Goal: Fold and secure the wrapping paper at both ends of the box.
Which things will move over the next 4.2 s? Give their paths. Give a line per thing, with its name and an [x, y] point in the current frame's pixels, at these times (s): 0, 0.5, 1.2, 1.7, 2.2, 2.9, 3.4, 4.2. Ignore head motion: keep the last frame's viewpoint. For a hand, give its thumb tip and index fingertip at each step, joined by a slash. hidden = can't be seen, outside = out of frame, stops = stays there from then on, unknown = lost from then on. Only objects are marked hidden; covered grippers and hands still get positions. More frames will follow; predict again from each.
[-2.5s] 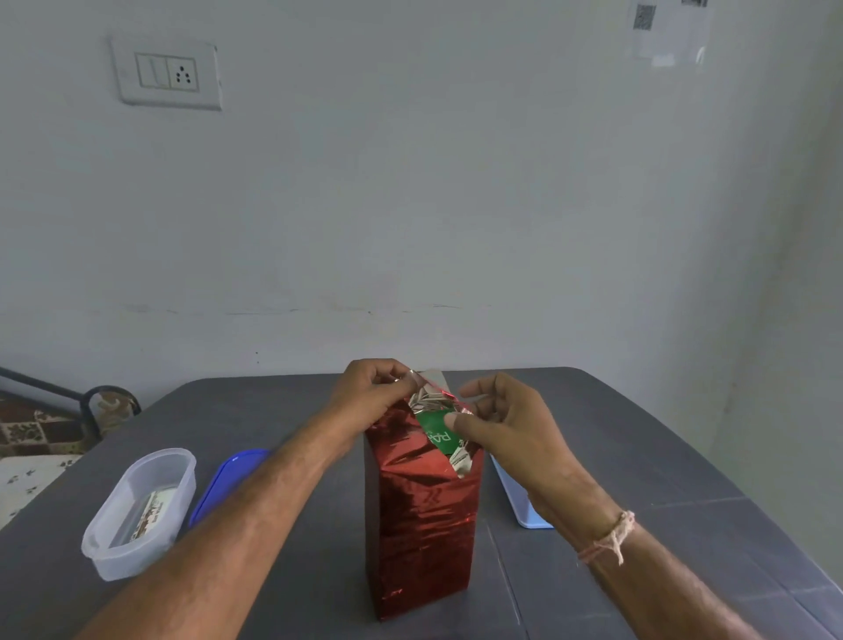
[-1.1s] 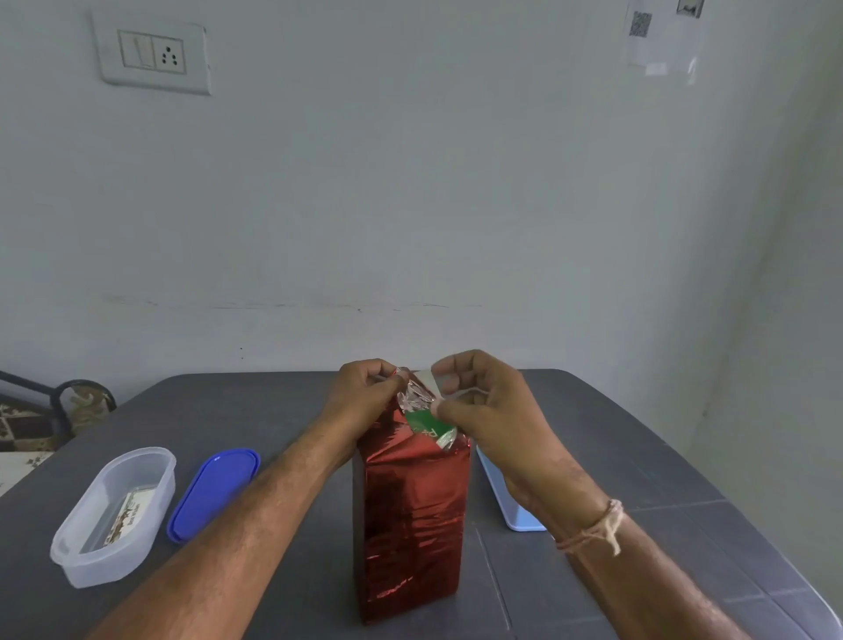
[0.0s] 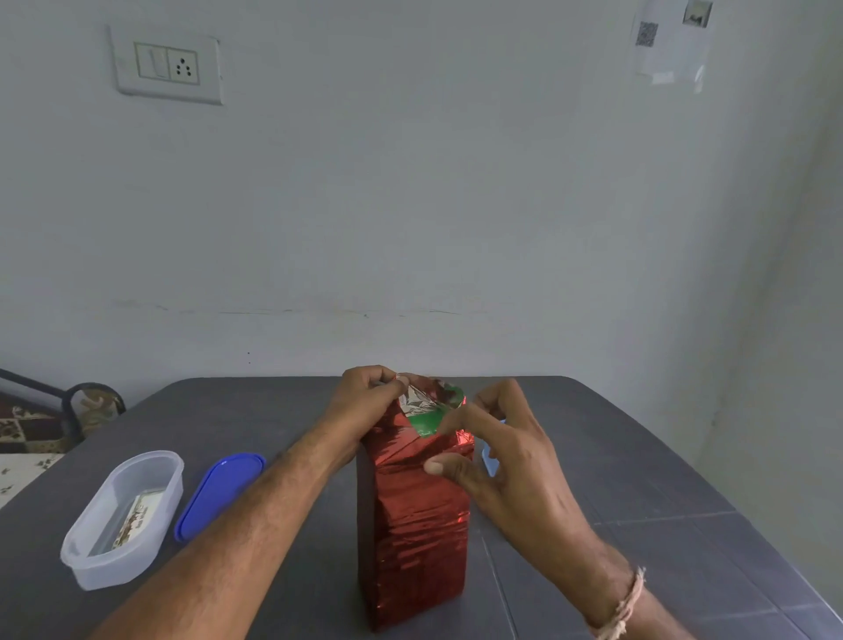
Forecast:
left hand: [408, 378]/[408, 394] [407, 384]/[409, 396] [405, 380]/[408, 390] [402, 382]/[407, 392] [406, 392]/[413, 394] [395, 393]/[414, 398] [404, 358]/[395, 394] [429, 418]/[408, 402]
right hand: [425, 455]/[438, 432] [426, 474]/[444, 478] [425, 466]/[467, 429] [437, 459]/[449, 467] [445, 490]/[452, 504] [427, 493]/[438, 502] [438, 487]/[441, 503] [444, 492]/[442, 505]

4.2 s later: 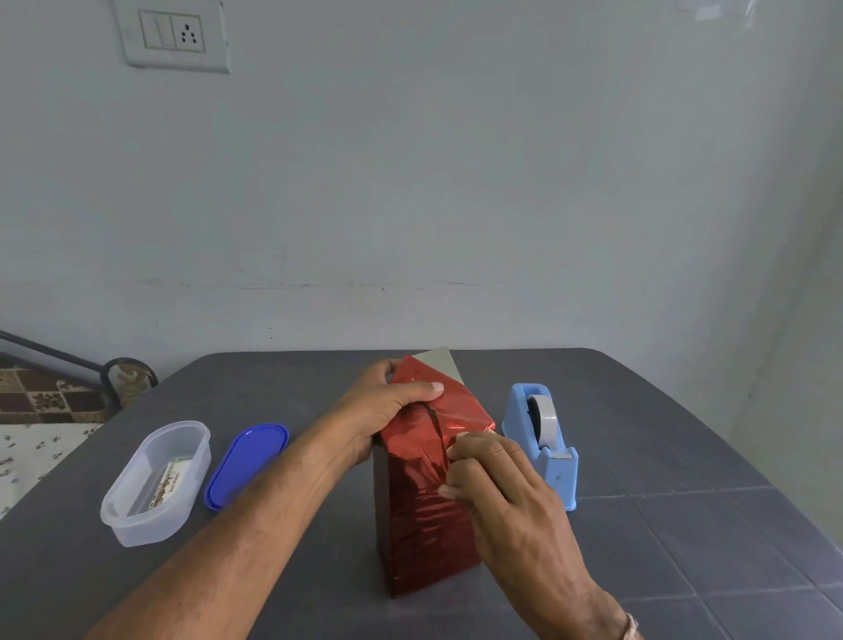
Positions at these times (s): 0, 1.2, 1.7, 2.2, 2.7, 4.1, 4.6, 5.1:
box wrapped in red foil paper: [424, 486] [427, 491] [427, 497] [429, 501] [443, 505] [434, 505] stops
left hand: [444, 390]/[423, 374] [450, 379]/[437, 383] [484, 427]/[442, 388] [479, 442]/[440, 388] stops
right hand: [457, 463]/[456, 476] [455, 464]/[453, 477] [455, 465]/[454, 481] [456, 493]/[445, 473] [558, 430]/[565, 440] [557, 449]/[559, 461] [558, 452]/[565, 469] [561, 467]/[561, 485]

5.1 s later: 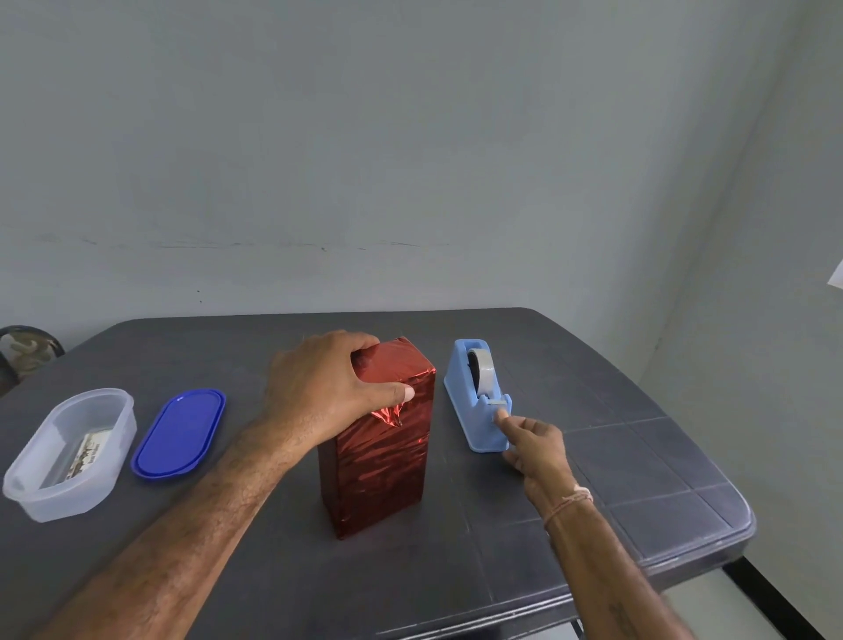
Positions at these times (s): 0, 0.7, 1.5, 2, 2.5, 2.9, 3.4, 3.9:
piece of clear tape: [498, 408] [390, 331] [373, 365] [371, 364] [367, 362] [369, 361] [370, 356] hidden
left hand: [417, 386]/[378, 336] [417, 383]/[375, 331] [417, 378]/[338, 289] [417, 378]/[355, 308] [419, 381]/[345, 303] [417, 382]/[343, 302] [419, 385]/[351, 297] [389, 349]/[382, 324]
right hand: [496, 410]/[496, 426] [394, 325]/[403, 345] [422, 349]/[434, 340] unknown

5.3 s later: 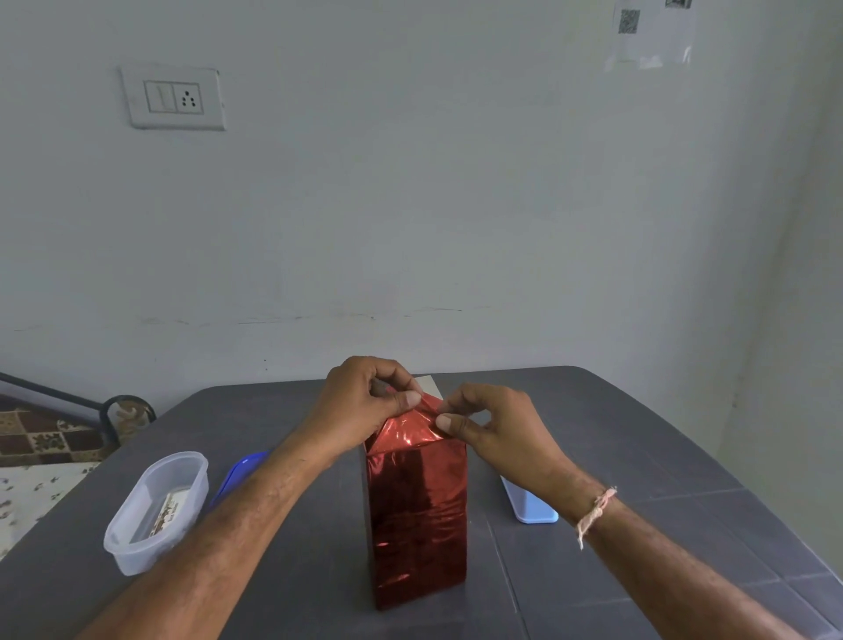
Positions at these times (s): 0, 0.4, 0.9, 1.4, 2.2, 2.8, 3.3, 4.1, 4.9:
left hand: [420, 397]/[420, 396] [420, 398]/[419, 390] [412, 391]/[405, 372] [412, 422]/[381, 393] [403, 408]/[399, 419] [403, 415]/[402, 419] [415, 423]/[374, 390] [416, 425]/[407, 427] [419, 420]/[411, 421]
right hand: [437, 419]/[440, 416] [434, 412]/[439, 414] [426, 404]/[434, 416] [424, 405]/[429, 417] [420, 401]/[424, 406] [415, 404]/[422, 412] [417, 412]/[420, 418] [433, 405]/[427, 404] [437, 421]/[434, 416]

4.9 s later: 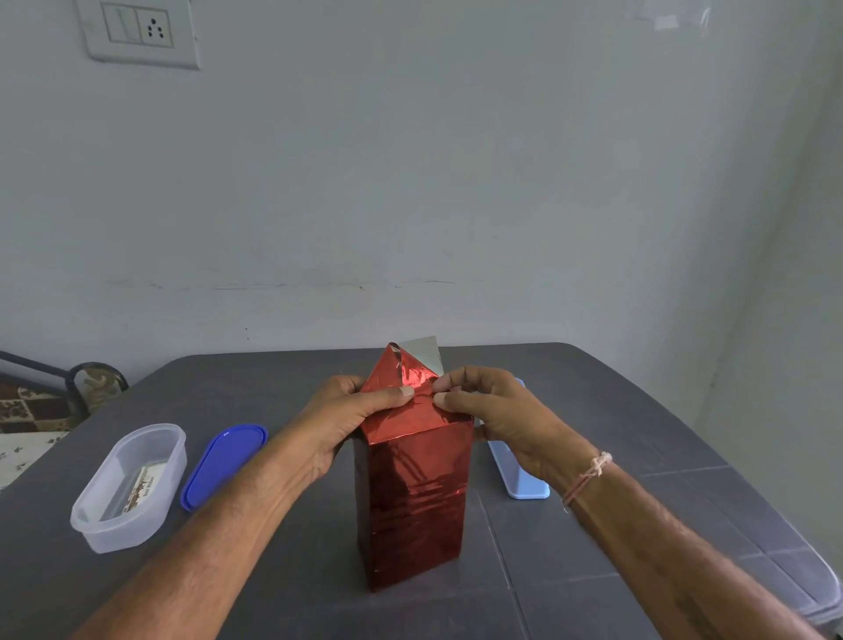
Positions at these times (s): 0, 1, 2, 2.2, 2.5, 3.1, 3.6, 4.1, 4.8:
piece of clear tape: hidden hidden hidden hidden hidden hidden [532, 456] [525, 469] [425, 399]
right hand: [436, 397]/[432, 393] [539, 423]/[543, 420] [526, 429]/[536, 434] [523, 434]/[533, 443] [527, 443]/[533, 455] [529, 459]/[529, 468] [530, 462]/[528, 469] [520, 473]/[513, 488] [414, 385]/[435, 397]

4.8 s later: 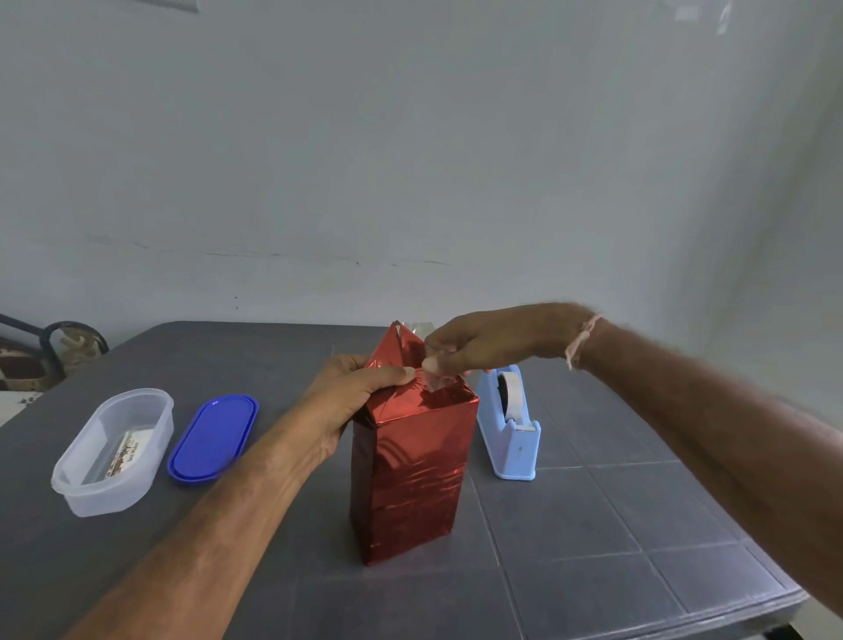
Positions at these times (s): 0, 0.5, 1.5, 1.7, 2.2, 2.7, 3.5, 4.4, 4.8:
piece of clear tape: hidden hidden hidden hidden hidden hidden hidden [521, 438] [507, 447]
right hand: [421, 363]/[440, 376] [420, 385]/[442, 378] [420, 368]/[446, 373] [454, 360]/[465, 364] [518, 416]/[524, 427] [517, 411]/[523, 417] [519, 425]/[527, 436] [522, 441]/[519, 453] [506, 453]/[503, 470]

